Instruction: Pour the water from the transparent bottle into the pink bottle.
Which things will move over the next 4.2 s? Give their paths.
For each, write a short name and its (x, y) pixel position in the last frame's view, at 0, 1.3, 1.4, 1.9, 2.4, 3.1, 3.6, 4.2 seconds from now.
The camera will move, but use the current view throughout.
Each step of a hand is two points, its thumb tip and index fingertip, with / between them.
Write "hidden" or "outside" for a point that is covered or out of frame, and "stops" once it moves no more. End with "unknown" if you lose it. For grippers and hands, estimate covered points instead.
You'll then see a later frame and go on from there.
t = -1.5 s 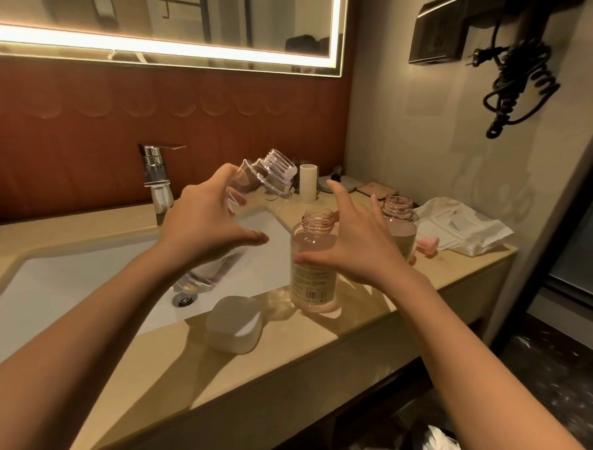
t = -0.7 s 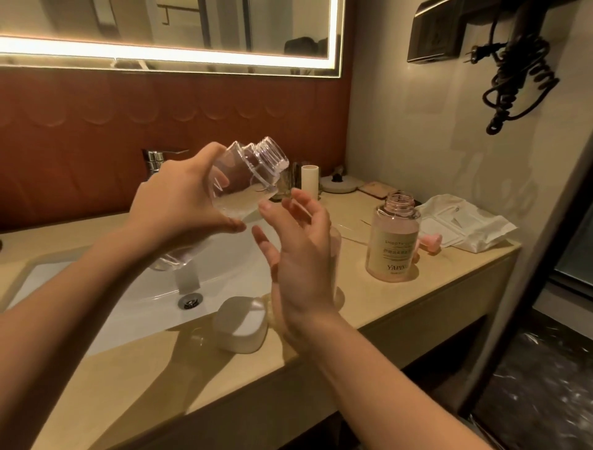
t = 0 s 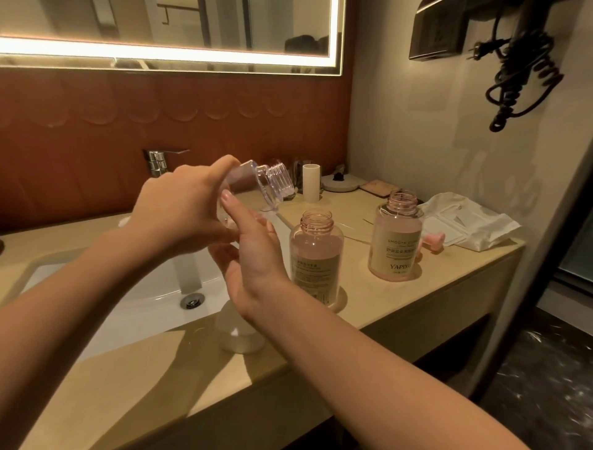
left hand: (248, 222)/(241, 164) (244, 213)/(261, 160) (247, 215)/(262, 159) (251, 218)/(264, 160) (254, 222)/(268, 161) (244, 215)/(266, 160) (245, 216)/(266, 161) (243, 217)/(262, 164)
right hand: (215, 198)/(230, 205) (237, 187)/(246, 213) (239, 188)/(246, 213) (243, 186)/(242, 210) (249, 184)/(236, 207) (247, 185)/(232, 207) (250, 187)/(236, 208) (248, 188)/(238, 210)

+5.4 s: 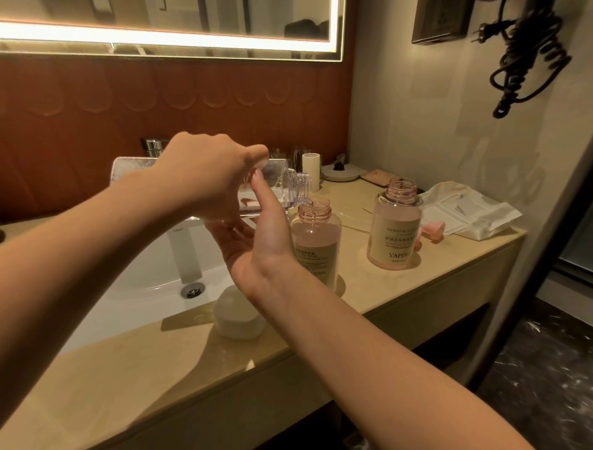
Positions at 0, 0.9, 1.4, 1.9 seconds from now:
right hand: (246, 171)/(231, 196) (249, 167)/(238, 196) (251, 165)/(242, 199) (252, 160)/(239, 192)

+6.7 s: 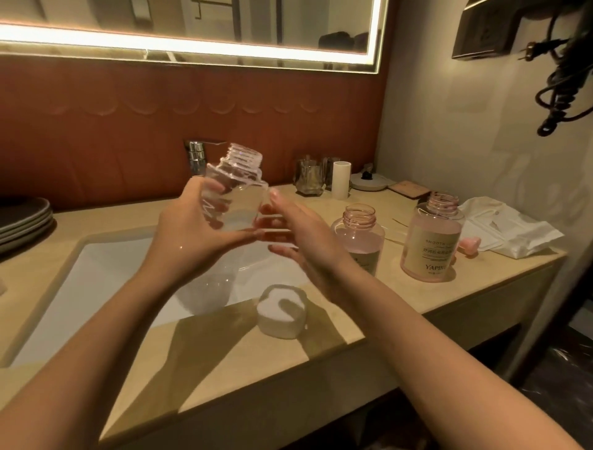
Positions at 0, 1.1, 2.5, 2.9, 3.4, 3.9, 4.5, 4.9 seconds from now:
tall transparent bottle: (222, 232) (190, 261) (189, 265) stops
white square bottle cap: (282, 311) (233, 177) (146, 182) (150, 184) stops
left hand: (264, 232)/(231, 187) (223, 257)/(170, 212) (223, 254)/(172, 215) (226, 254)/(169, 214) (220, 257)/(171, 214) (227, 255)/(173, 213) (230, 253)/(172, 219) (229, 253)/(171, 219)
right hand: (265, 190)/(250, 209) (219, 171)/(225, 147) (151, 167)/(138, 114) (161, 166)/(156, 130) (162, 181)/(149, 136) (136, 199)/(150, 154) (122, 185)/(163, 145) (123, 179)/(166, 148)

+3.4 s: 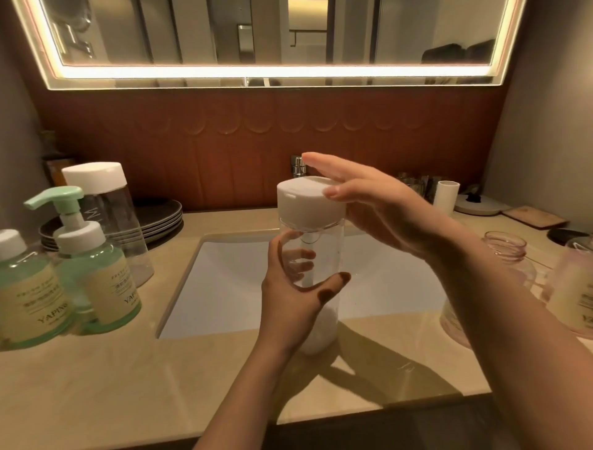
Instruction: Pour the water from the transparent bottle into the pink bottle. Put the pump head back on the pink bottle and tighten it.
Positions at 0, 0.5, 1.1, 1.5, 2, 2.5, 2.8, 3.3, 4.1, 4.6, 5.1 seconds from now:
tall transparent bottle: (313, 276) (317, 277) (313, 279) (312, 280) (345, 273) (540, 149) outside (559, 179) (558, 199) stops
white square bottle cap: (311, 200) (314, 201) (311, 201) (309, 199) (350, 195) (537, 89) outside (551, 152) (539, 159) stops
left hand: (350, 273)/(304, 226) (355, 272)/(306, 226) (353, 270)/(302, 231) (352, 270)/(301, 230) (359, 281)/(330, 213) (493, 184)/(484, 122) (523, 181)/(526, 134) (496, 211)/(507, 178) (471, 214)/(475, 207) (460, 237)/(471, 228) (458, 236)/(473, 233)
right hand: (316, 197)/(295, 155) (291, 211)/(294, 171) (277, 198)/(305, 163) (277, 193)/(308, 166) (318, 249)/(345, 182) (486, 146)/(518, 85) (550, 150)/(578, 101) (525, 190)/(541, 156) (568, 206)/(561, 197) outside outside

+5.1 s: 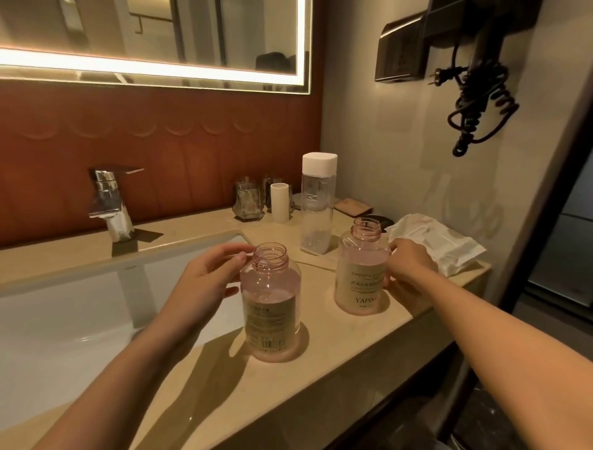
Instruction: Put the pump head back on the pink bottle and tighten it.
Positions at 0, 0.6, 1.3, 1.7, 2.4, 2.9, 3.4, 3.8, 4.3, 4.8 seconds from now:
pink and white pump head: hidden (392, 245) (330, 158) (218, 218) (227, 255) (298, 135) (295, 125) (267, 224) (268, 251) (267, 251)
left hand: (243, 251)/(258, 245) (249, 252)/(264, 246) (247, 217)/(257, 198) (230, 216)/(247, 196) (242, 244)/(231, 175) (178, 181)/(214, 190) (318, 296)/(265, 241) (313, 291)/(267, 247) stops
right hand: (387, 276)/(386, 261) (387, 249)/(395, 236) (313, 175)/(344, 131) (217, 267)/(230, 205) (236, 257)/(216, 209) (272, 152)/(295, 100) (275, 128)/(290, 103) (246, 235)/(262, 200) (264, 260)/(269, 229) (261, 244)/(265, 218)

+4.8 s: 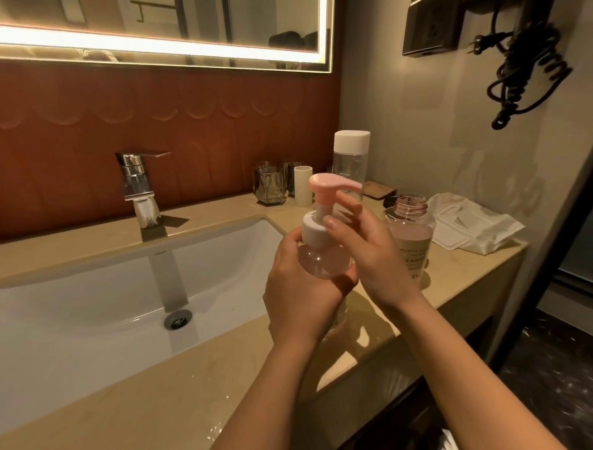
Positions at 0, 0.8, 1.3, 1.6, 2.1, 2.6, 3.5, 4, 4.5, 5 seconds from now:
pink labelled bottle: (323, 280) (323, 282) (324, 283) (323, 283) (324, 282) (324, 283) (325, 285) (328, 276) (339, 247) (354, 235)
pink and white pump head: (322, 224) (324, 224) (323, 227) (322, 224) (323, 222) (323, 225) (323, 220) (325, 223) (331, 199) (348, 191)
left hand: (360, 264)/(316, 224) (362, 266)/(316, 224) (364, 269)/(316, 225) (358, 268)/(313, 225) (355, 265)/(314, 225) (364, 268)/(315, 226) (354, 259)/(307, 222) (368, 265)/(313, 221) (368, 239)/(323, 204) (373, 238)/(333, 180)
right hand: (318, 216)/(318, 191) (310, 233)/(304, 204) (327, 221)/(303, 206) (303, 235)/(318, 210) (289, 236)/(317, 205) (317, 230)/(318, 204) (293, 228)/(299, 221) (387, 286)/(377, 266) (380, 263)/(427, 222) (372, 267)/(427, 225)

